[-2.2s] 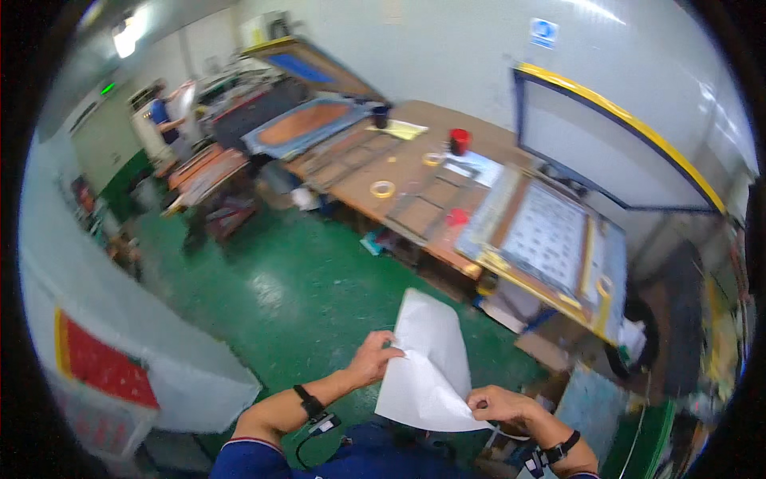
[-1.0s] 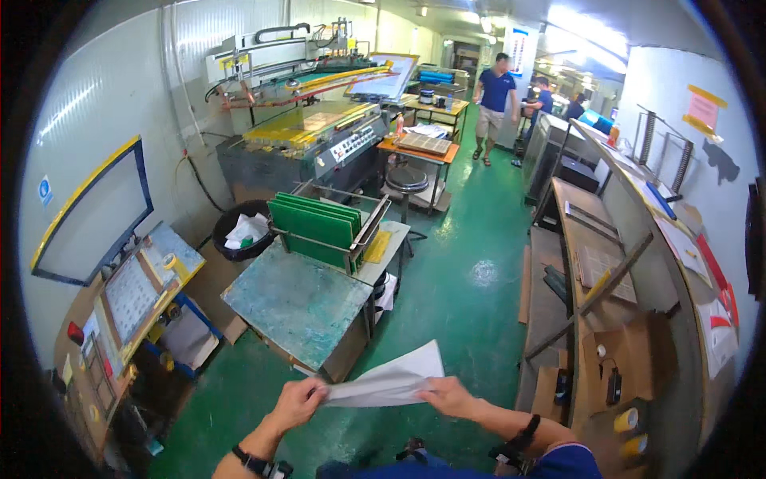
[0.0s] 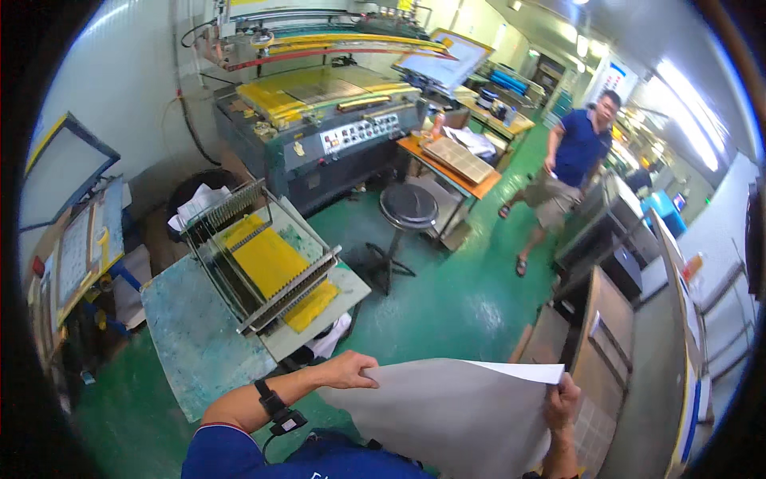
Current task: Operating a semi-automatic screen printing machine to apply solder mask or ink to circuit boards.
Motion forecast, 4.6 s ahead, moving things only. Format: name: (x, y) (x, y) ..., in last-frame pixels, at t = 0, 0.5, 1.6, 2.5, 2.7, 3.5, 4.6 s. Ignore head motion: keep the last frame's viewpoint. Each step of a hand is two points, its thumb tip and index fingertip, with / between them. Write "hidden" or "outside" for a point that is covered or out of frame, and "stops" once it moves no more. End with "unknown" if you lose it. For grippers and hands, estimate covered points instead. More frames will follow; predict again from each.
large white paper sheet: (455, 417) (489, 246) (386, 127) (349, 101) (358, 104) (350, 102) (361, 67)
left hand: (379, 385)/(377, 375) (387, 274)/(384, 272) (331, 134)/(330, 139) (299, 86)/(293, 86) (304, 89)/(298, 87) (301, 124)/(294, 117) (336, 67)/(329, 66)
right hand: (553, 379)/(550, 380) (532, 200)/(529, 201) (434, 112)/(436, 116) (377, 89)/(375, 90) (418, 112)/(417, 112) (375, 101)/(373, 94) (413, 61)/(410, 58)

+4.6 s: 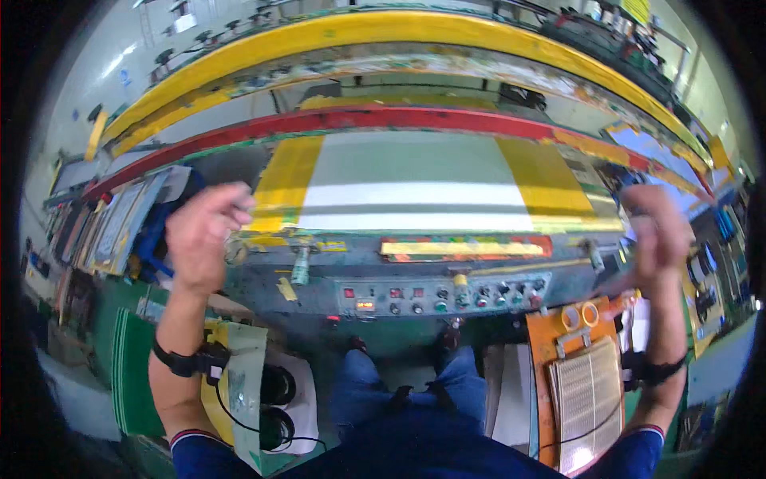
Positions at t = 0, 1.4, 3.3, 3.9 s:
left hand: (223, 216)/(239, 190) (268, 204)/(277, 199) (254, 207)/(264, 219) (258, 206)/(269, 217)
right hand: (636, 219)/(633, 195) (569, 218)/(569, 226) (530, 272)/(524, 248) (533, 273)/(528, 248)

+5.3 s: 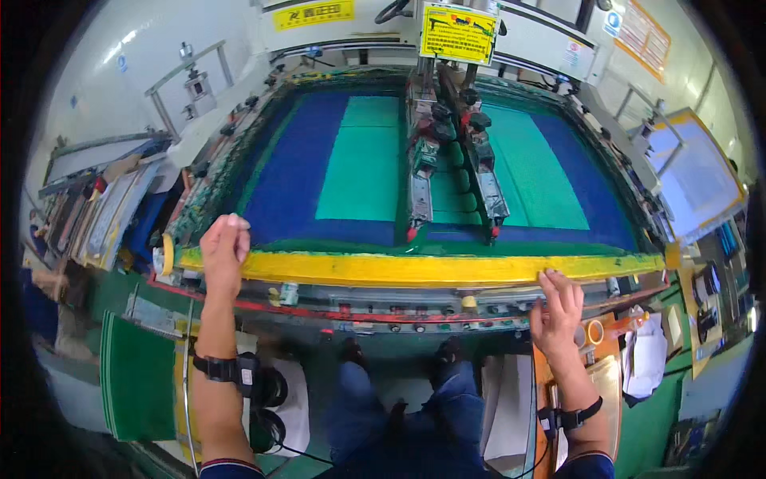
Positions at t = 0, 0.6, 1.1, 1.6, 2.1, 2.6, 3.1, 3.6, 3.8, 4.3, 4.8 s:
large white paper sheet: hidden hidden hidden hidden hidden (417, 137) (392, 153) (377, 131) (373, 132) (355, 136) (348, 209)
left hand: (235, 215)/(247, 227) (235, 212)/(247, 225) (222, 215)/(229, 208) (228, 215)/(240, 227) (267, 300)/(272, 294) (264, 154)/(287, 143) (265, 209)/(259, 199) (312, 208)/(308, 195) (302, 193)/(303, 184) (248, 184)/(250, 171) (334, 166)/(333, 157)
right hand: (548, 303)/(546, 277) (549, 303)/(549, 276) (534, 303)/(540, 274) (543, 308)/(545, 278) (570, 313)/(567, 292) (569, 198)/(537, 185) (580, 204)/(544, 206) (567, 232)/(547, 239) (567, 247)/(549, 252) (561, 269)/(547, 269) (545, 316)/(535, 316)

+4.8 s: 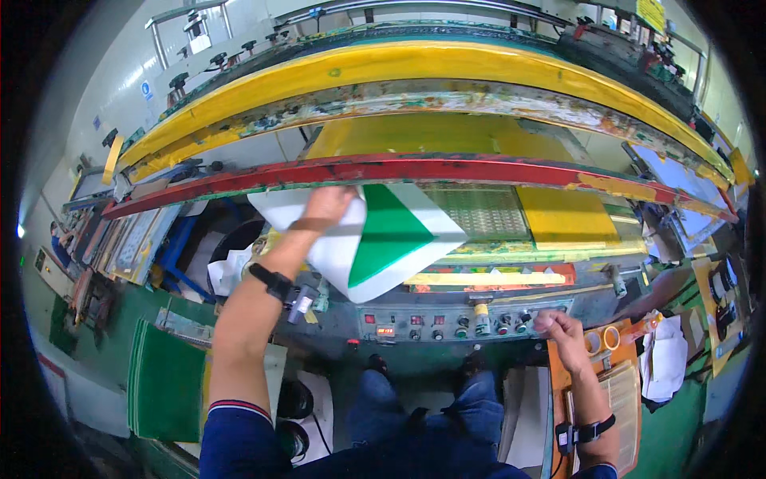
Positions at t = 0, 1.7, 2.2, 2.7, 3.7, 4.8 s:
large white paper sheet: (365, 230) (286, 258) (227, 249) (228, 272) stops
left hand: (352, 193)/(350, 185) (240, 276)/(236, 265) (230, 258)/(229, 263) (204, 253)/(203, 247) (381, 364)/(386, 354) (365, 362)/(369, 354)
right hand: (547, 319)/(539, 320) (506, 352)/(505, 351) (478, 348)/(479, 353) (463, 368)/(465, 357) (481, 393)/(482, 382) (470, 392)/(471, 380)

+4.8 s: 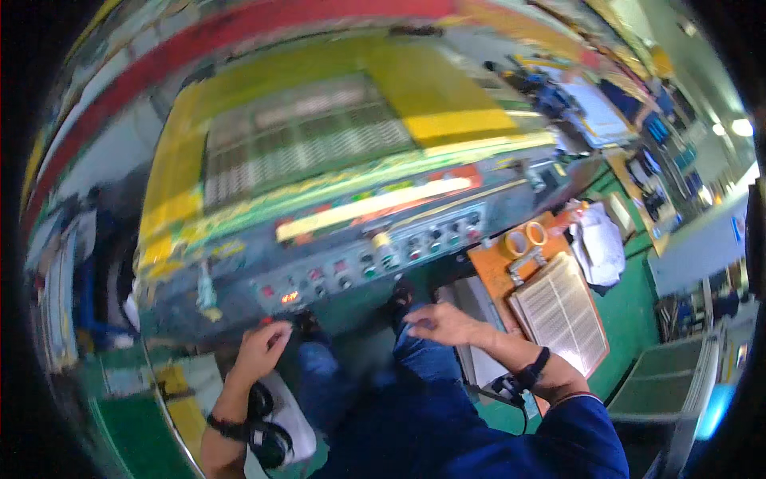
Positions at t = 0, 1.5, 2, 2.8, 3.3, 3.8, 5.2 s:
left hand: (289, 338)/(291, 328) (228, 238)/(230, 220) (228, 233)/(223, 217) (221, 227)/(220, 210) (209, 231)/(211, 217) unknown
right hand: (414, 334)/(410, 320) (419, 92)/(417, 84) (433, 110)/(435, 112) (436, 120)/(442, 119) (484, 211)/(487, 208) (613, 14)/(624, 8) (453, 203)/(454, 189)

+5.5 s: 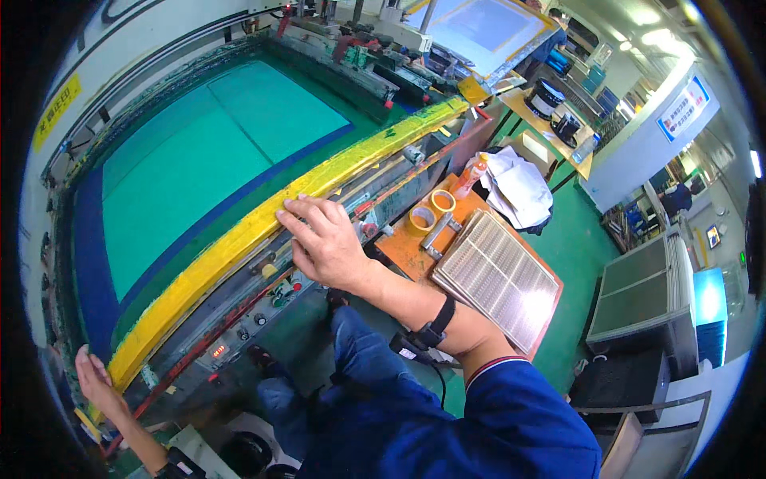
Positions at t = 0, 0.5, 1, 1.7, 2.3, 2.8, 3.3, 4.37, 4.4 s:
left hand: (81, 357)/(83, 346) (86, 365)/(90, 358) (88, 363)/(92, 355) (90, 364)/(94, 356) (89, 365)/(95, 355) (85, 365)/(91, 357) (84, 364)/(90, 352) (98, 338)/(102, 332) (88, 342)/(94, 335)
right hand: (300, 240)/(283, 213) (308, 250)/(286, 218) (314, 245)/(290, 213) (315, 247)/(290, 213) (317, 249)/(292, 213) (313, 248)/(290, 212) (318, 242)/(291, 207) (222, 470)/(229, 465) (225, 469)/(233, 465)

